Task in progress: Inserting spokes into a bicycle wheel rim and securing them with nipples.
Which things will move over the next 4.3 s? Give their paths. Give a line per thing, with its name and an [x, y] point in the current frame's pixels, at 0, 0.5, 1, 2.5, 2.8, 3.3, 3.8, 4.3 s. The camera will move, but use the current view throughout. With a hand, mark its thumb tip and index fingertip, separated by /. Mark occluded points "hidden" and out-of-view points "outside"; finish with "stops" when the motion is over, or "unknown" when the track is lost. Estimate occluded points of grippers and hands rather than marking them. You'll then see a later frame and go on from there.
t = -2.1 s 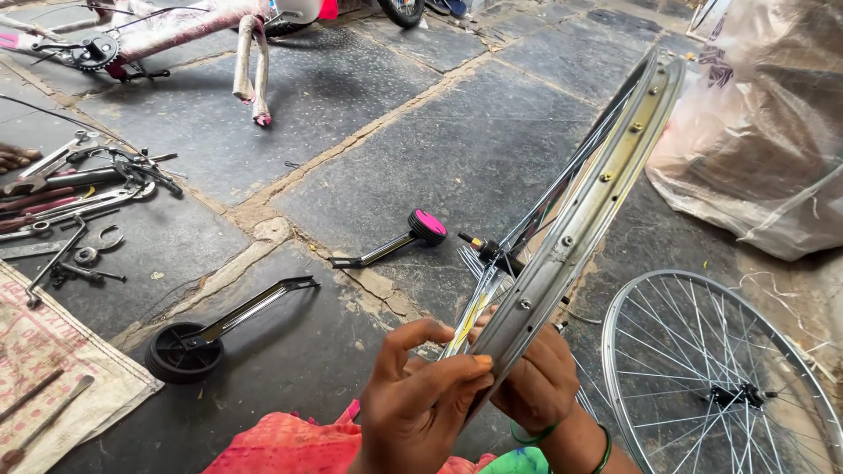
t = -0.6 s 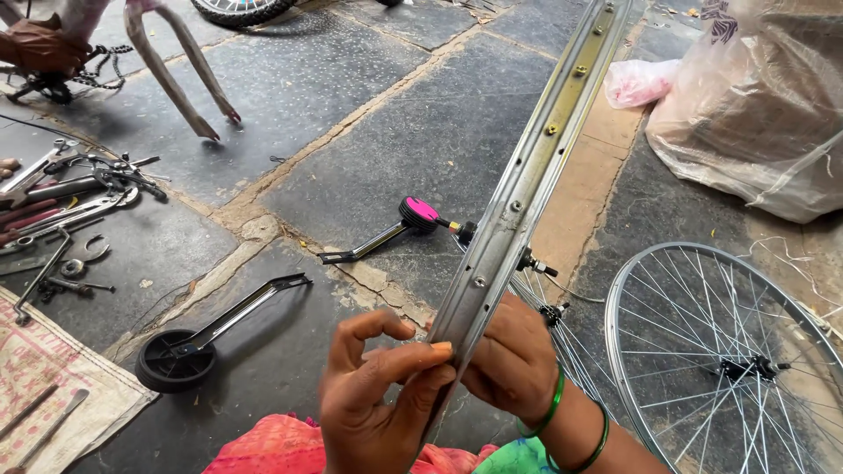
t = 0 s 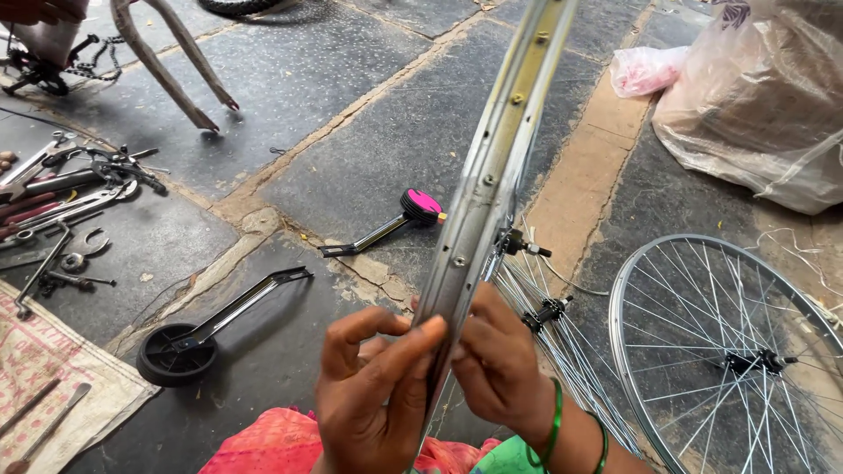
silver spoked bicycle wheel with yellow sticker: [487, 198] [501, 201] [507, 208] [512, 238] [513, 257] [482, 237] stops
left hand: [423, 351]/[427, 328] [420, 360]/[382, 335] [426, 369]/[381, 336] [446, 408]/[374, 353] [452, 342]/[422, 270] [410, 314]/[421, 295] [424, 328]/[420, 304] [425, 335]/[421, 312]
right hand: [442, 345]/[433, 312] [438, 334]/[465, 333] [438, 344]/[445, 330] [479, 374]/[509, 332] [475, 373]/[476, 349] [468, 382]/[457, 323] [431, 401]/[448, 313] [429, 370]/[418, 364]

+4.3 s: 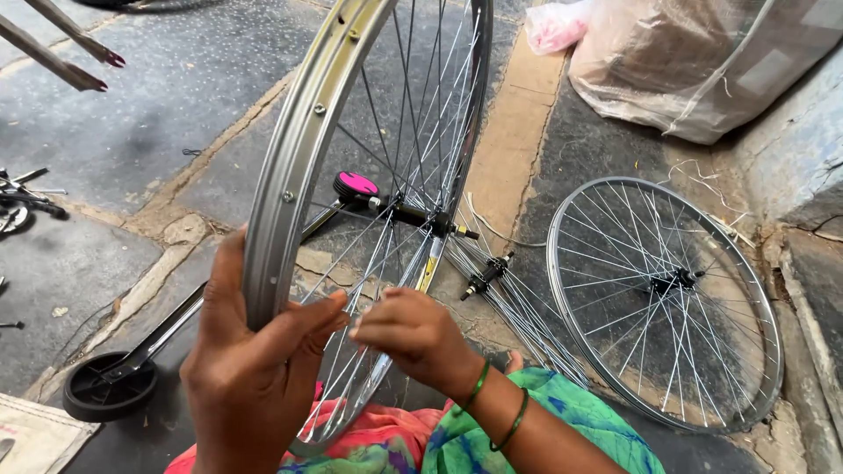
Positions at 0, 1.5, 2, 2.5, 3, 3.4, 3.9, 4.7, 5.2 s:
silver spoked bicycle wheel with yellow sticker: [379, 208] [385, 229] [385, 236] [390, 232] [402, 230] [404, 222] [401, 202] [381, 208] [389, 240]
left hand: [341, 311]/[332, 290] [355, 323]/[369, 279] [362, 331]/[374, 285] [371, 337]/[383, 299] [387, 338]/[402, 310] [391, 344]/[402, 311] [398, 351]/[413, 325] [398, 351]/[410, 309] [400, 375]/[394, 361]

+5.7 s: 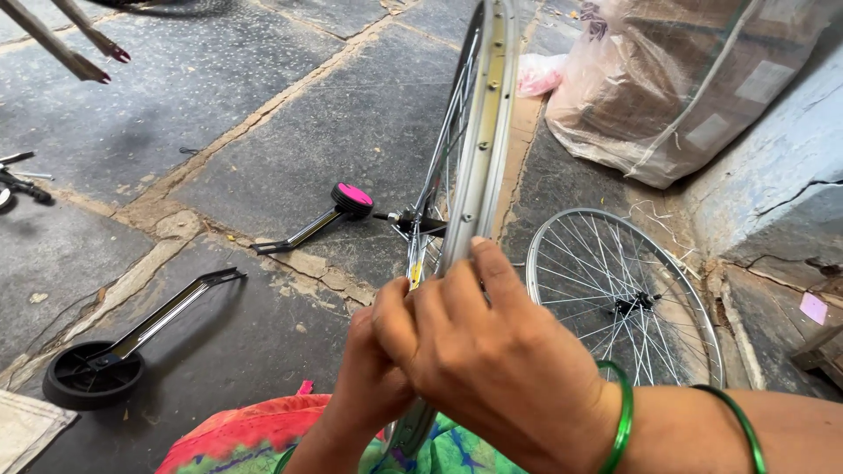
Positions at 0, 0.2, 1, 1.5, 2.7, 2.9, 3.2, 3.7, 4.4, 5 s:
silver spoked bicycle wheel with yellow sticker: [454, 217] [461, 216] [464, 214] [464, 214] [472, 181] [477, 178] [477, 175] [483, 181] [462, 179] [478, 185]
left hand: [447, 336]/[440, 316] [452, 331]/[455, 321] [456, 329]/[453, 319] [443, 340]/[450, 317] [436, 302]/[428, 290] [434, 299]/[429, 284] [436, 300]/[435, 286] [434, 299]/[429, 283] [422, 300]/[403, 291] [419, 296]/[405, 287]
right hand: [424, 319]/[425, 281] [449, 325]/[428, 278] [447, 316]/[434, 284] [447, 318]/[441, 294] [438, 296]/[422, 276] [425, 296]/[436, 282] [431, 288]/[447, 285] [426, 292]/[448, 290] [418, 287]/[437, 278] [414, 288]/[430, 280]

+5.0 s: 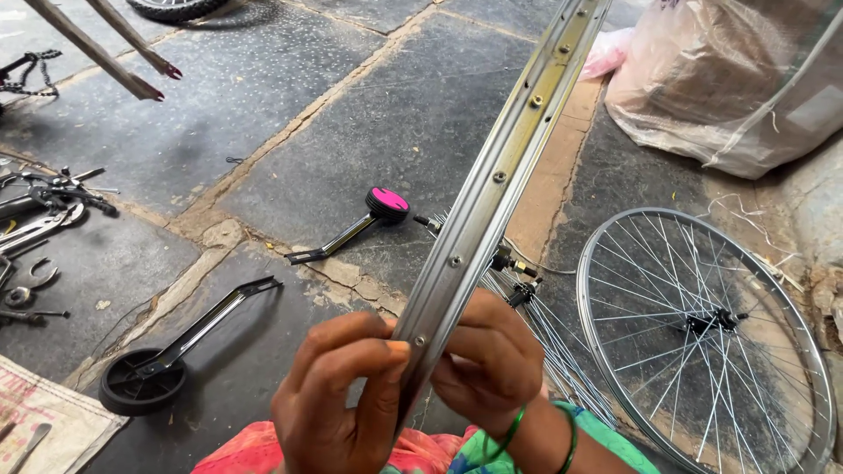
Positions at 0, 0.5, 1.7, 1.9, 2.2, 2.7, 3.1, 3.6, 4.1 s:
silver spoked bicycle wheel with yellow sticker: [479, 221] [470, 227] [481, 227] [474, 229] [469, 240] [454, 234] [460, 227] [472, 230] [474, 233]
left hand: [408, 357]/[389, 349] [396, 340]/[391, 329] [398, 326]/[397, 311] [394, 324]/[393, 309] [387, 338]/[367, 302] [387, 381]/[383, 336] [382, 378]/[390, 348] [400, 373]/[409, 358] [421, 372]/[431, 345]
right hand: [409, 341]/[425, 334] [429, 344]/[421, 299] [424, 326]/[443, 280] [422, 329]/[418, 288] [410, 319]/[417, 296] [441, 269]/[442, 258] [440, 269]/[445, 261] [460, 259]/[452, 247] [509, 279]/[532, 241]

